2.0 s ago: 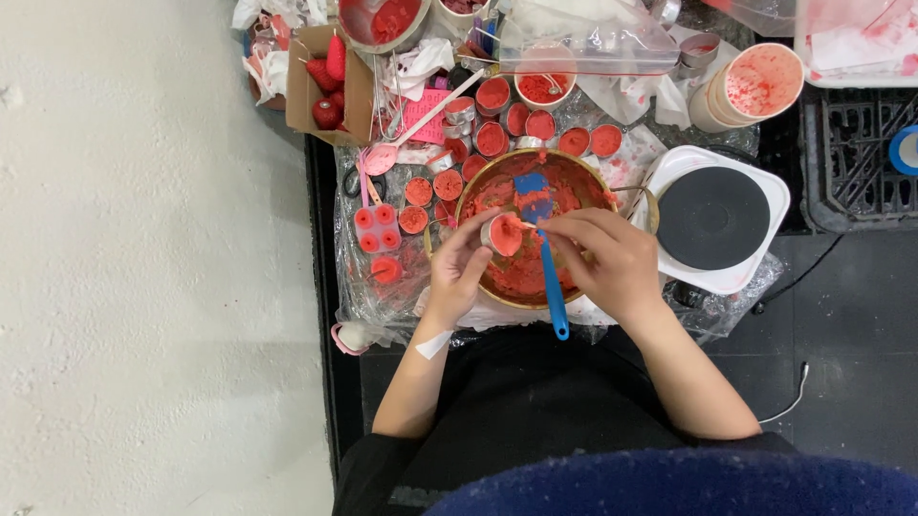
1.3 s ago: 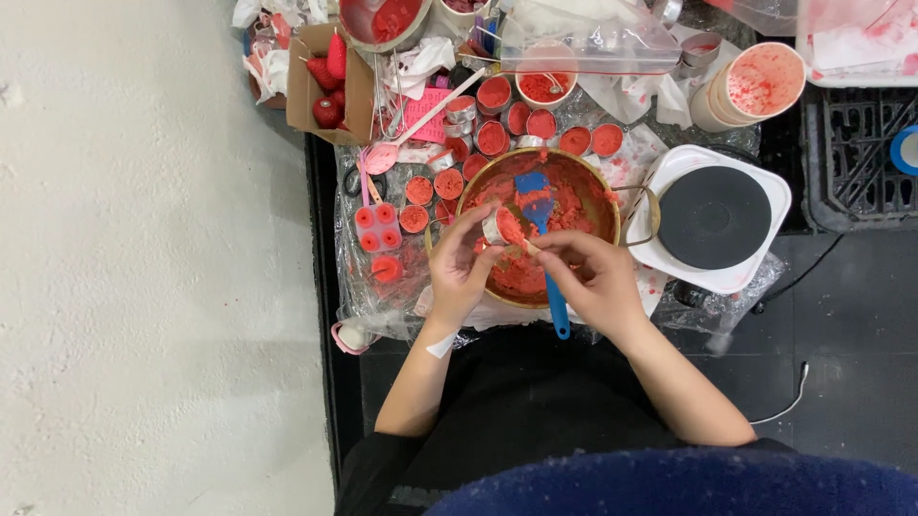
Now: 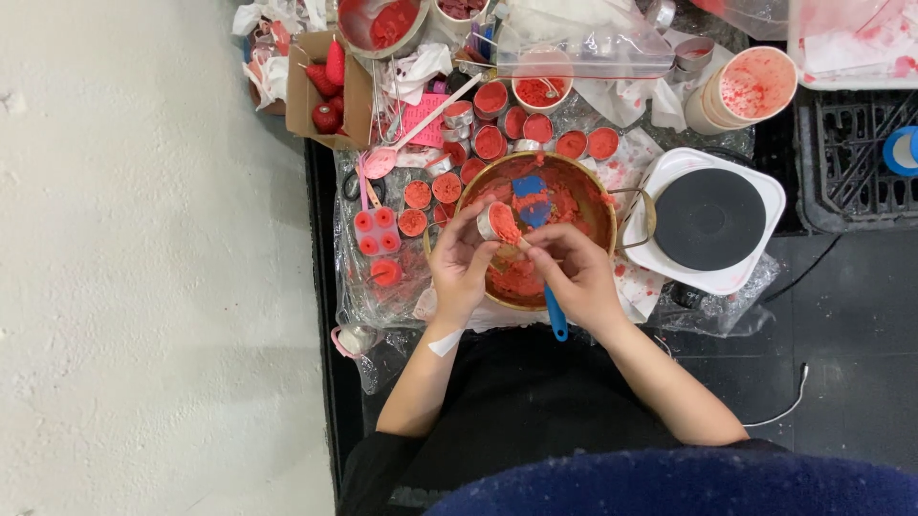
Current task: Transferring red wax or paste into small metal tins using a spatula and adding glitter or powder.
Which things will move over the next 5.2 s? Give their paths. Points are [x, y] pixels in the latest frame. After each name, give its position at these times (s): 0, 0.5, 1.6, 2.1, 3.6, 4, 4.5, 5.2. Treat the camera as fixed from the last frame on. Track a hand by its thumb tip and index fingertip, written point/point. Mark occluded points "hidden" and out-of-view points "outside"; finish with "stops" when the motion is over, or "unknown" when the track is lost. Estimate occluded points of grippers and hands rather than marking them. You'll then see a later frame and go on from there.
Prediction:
wooden craft stick: [525, 245] [538, 217] [528, 242] [524, 238] [532, 211] [545, 210] [551, 206] [516, 232]
left hand: [496, 243]/[480, 205] [467, 233]/[490, 214] [469, 231]/[488, 207] [494, 244]/[488, 208] [493, 239]/[473, 208] [495, 235]/[474, 207] [492, 239]/[478, 207] [471, 232]/[495, 217]
right hand: [534, 254]/[530, 241] [554, 233]/[556, 217] [542, 252]/[538, 243] [536, 250]/[533, 237] [552, 217]/[551, 207] [563, 236]/[549, 220] [573, 216]/[570, 206] [540, 244]/[532, 232]

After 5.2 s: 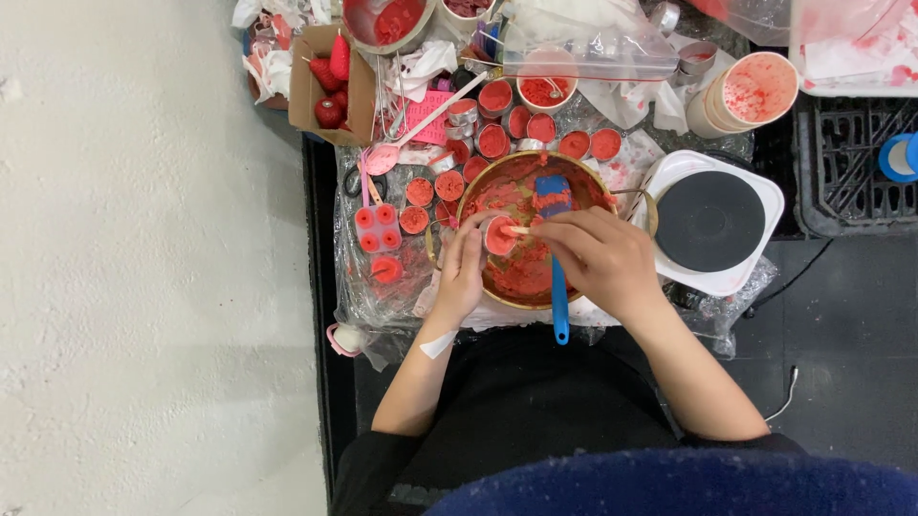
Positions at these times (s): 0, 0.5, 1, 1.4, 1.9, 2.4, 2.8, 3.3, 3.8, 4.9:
wooden craft stick: [522, 229] [523, 239] [525, 244] [531, 250] [539, 247] [528, 229] [514, 232] [519, 231] [526, 236] [555, 224]
left hand: [475, 229]/[498, 215] [490, 237]/[498, 211] [501, 242]/[497, 211] [512, 250]/[496, 220] [501, 242]/[496, 236] [478, 242]/[494, 216] [467, 235]/[491, 216] [468, 241]/[491, 224] [476, 236]/[500, 215] [494, 249]/[483, 212]
right hand: [545, 242]/[538, 230] [541, 253]/[538, 237] [538, 257]/[534, 240] [544, 258]/[535, 244] [557, 255]/[544, 244] [554, 236]/[552, 223] [547, 251]/[530, 234] [541, 246]/[537, 231] [548, 249]/[542, 236] [563, 238]/[558, 225]

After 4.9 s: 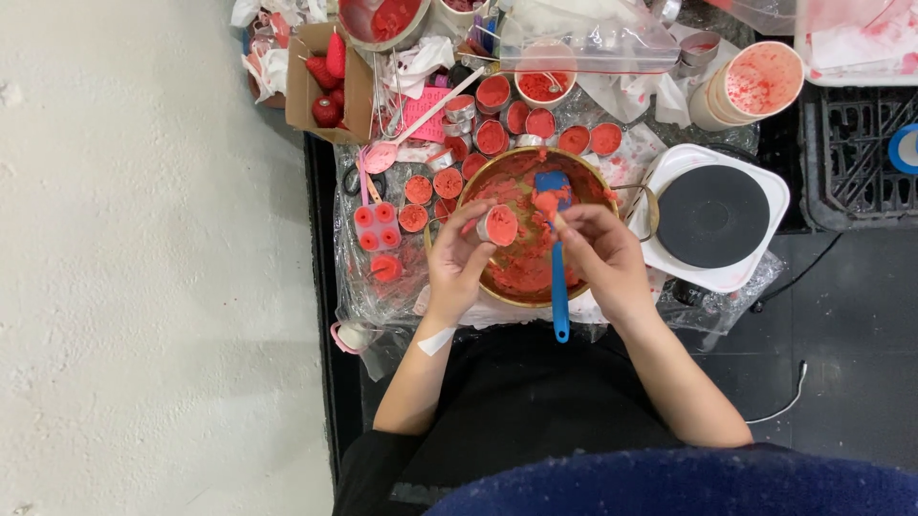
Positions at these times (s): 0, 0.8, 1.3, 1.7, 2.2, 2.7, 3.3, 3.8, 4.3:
small metal tin of red wax: [499, 225] [504, 231] [493, 211] [494, 212] [497, 221] [482, 217] [466, 196] [453, 179] [453, 179]
wooden craft stick: [556, 219] [545, 223] [551, 223] [561, 218] [578, 206] [584, 200] [559, 198] [501, 212] [496, 209]
left hand: [494, 246]/[483, 208] [477, 230]/[485, 203] [503, 232]/[475, 204] [498, 231]/[500, 222] [507, 240]/[460, 186] [493, 235]/[462, 197] [469, 195]/[453, 170] [496, 225]/[490, 220] [490, 221]/[483, 215]
right hand: [565, 234]/[560, 221] [547, 230]/[553, 222] [553, 239]/[548, 236] [567, 229]/[552, 234] [550, 224]/[563, 223] [552, 218]/[579, 221] [562, 218]/[548, 207] [559, 248]/[572, 221] [543, 261]/[541, 240]

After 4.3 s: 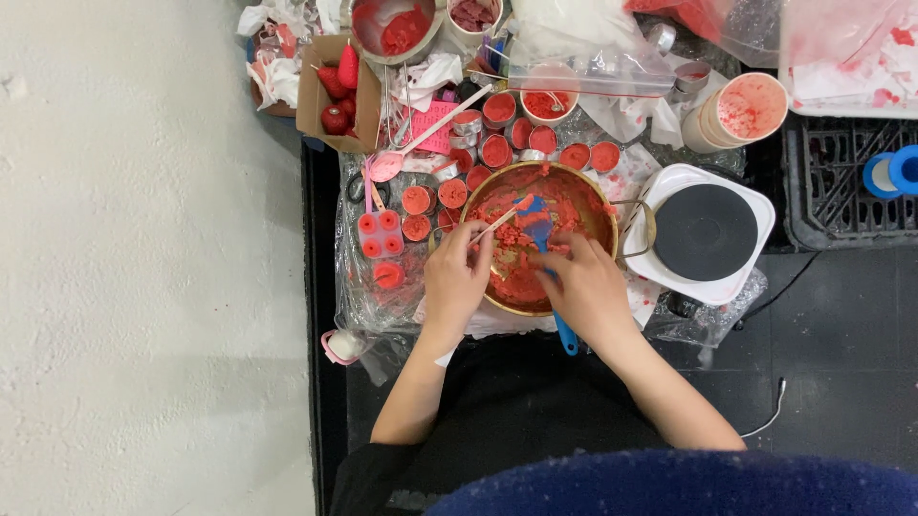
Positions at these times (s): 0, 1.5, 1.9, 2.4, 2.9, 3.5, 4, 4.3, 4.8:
wooden craft stick: [498, 222] [500, 235] [502, 230] [485, 243] [428, 175] [413, 195] stops
blue silicone spatula: [549, 272] [550, 248] [548, 251] [553, 242] [572, 253] [590, 253] [583, 268] [649, 238] [563, 204]
small metal tin of red wax: hidden hidden hidden hidden hidden hidden hidden [588, 139] [473, 227]
left hand: [491, 234]/[484, 228] [489, 248]/[492, 233] [479, 251]/[489, 234] [490, 244]/[491, 240] [418, 208]/[413, 187] [599, 142]/[606, 124] [599, 114]/[604, 104] [592, 156]/[595, 123] [470, 241]/[461, 218]
right hand: [540, 274]/[538, 254] [562, 270]/[565, 249] [559, 273]/[560, 253] [563, 268]/[568, 248] [590, 284]/[584, 222] [589, 282]/[580, 253] [580, 298]/[569, 276] [653, 239]/[648, 232] [590, 175]/[588, 176]

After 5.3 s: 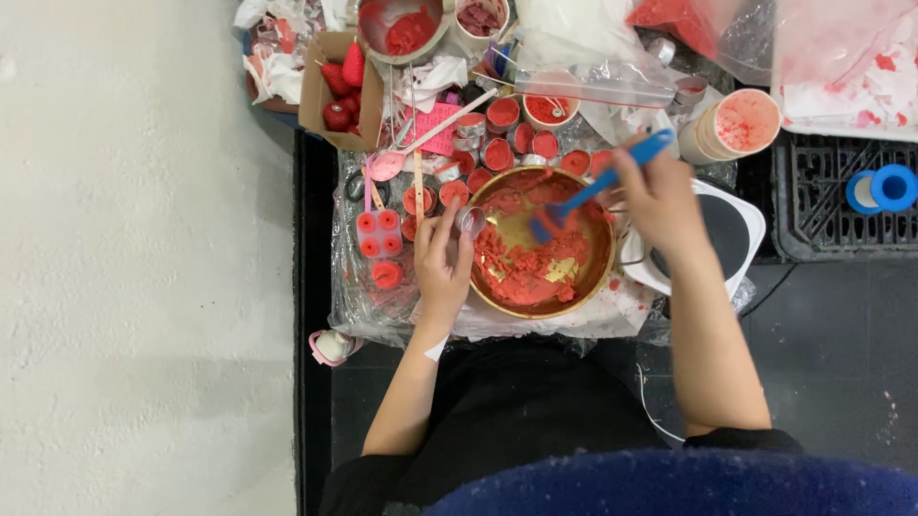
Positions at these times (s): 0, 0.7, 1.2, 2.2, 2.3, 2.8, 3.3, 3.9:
blue silicone spatula: [597, 186] [624, 197] [640, 217] [598, 277] [594, 277] [611, 253] [592, 209] [580, 209]
right hand: [611, 160]/[605, 165] [646, 173]/[635, 185] [662, 185]/[649, 201] [605, 251]/[601, 272] [596, 255]/[592, 274] [633, 233]/[626, 242] [611, 202]/[613, 189] [510, 278]/[500, 260]

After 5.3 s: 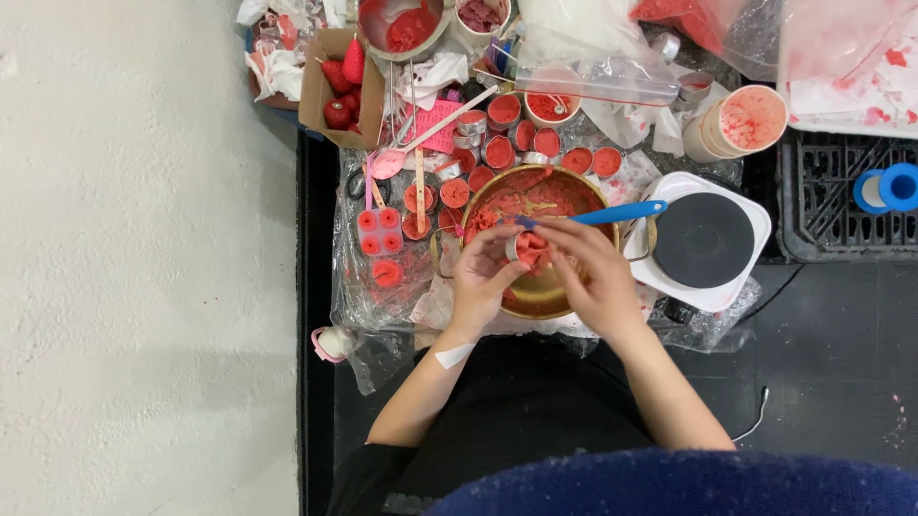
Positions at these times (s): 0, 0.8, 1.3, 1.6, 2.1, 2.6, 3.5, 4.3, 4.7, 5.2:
blue silicone spatula: [588, 218] [588, 218] [588, 218] [588, 218] [588, 218] [588, 218] [588, 218] [584, 222] [582, 230] [579, 236]
small metal tin of red wax: [525, 249] [526, 253] [515, 243] [517, 245] [491, 239] [498, 236] [485, 232] [481, 239] [463, 225] [462, 231]
left hand: [526, 266]/[514, 231] [524, 272]/[512, 237] [509, 254]/[509, 218] [521, 272]/[510, 222] [496, 261]/[490, 218] [507, 257]/[488, 217] [498, 253]/[474, 214] [493, 254]/[469, 222] [477, 240]/[452, 211] [476, 246]/[449, 217]
right hand: [552, 259]/[540, 232] [545, 268]/[541, 247] [565, 258]/[556, 241] [559, 261]/[534, 227] [571, 273]/[536, 245] [544, 249]/[553, 236] [532, 248]/[529, 245] [569, 237]/[558, 206] [569, 241]/[557, 226] [571, 246]/[557, 234]

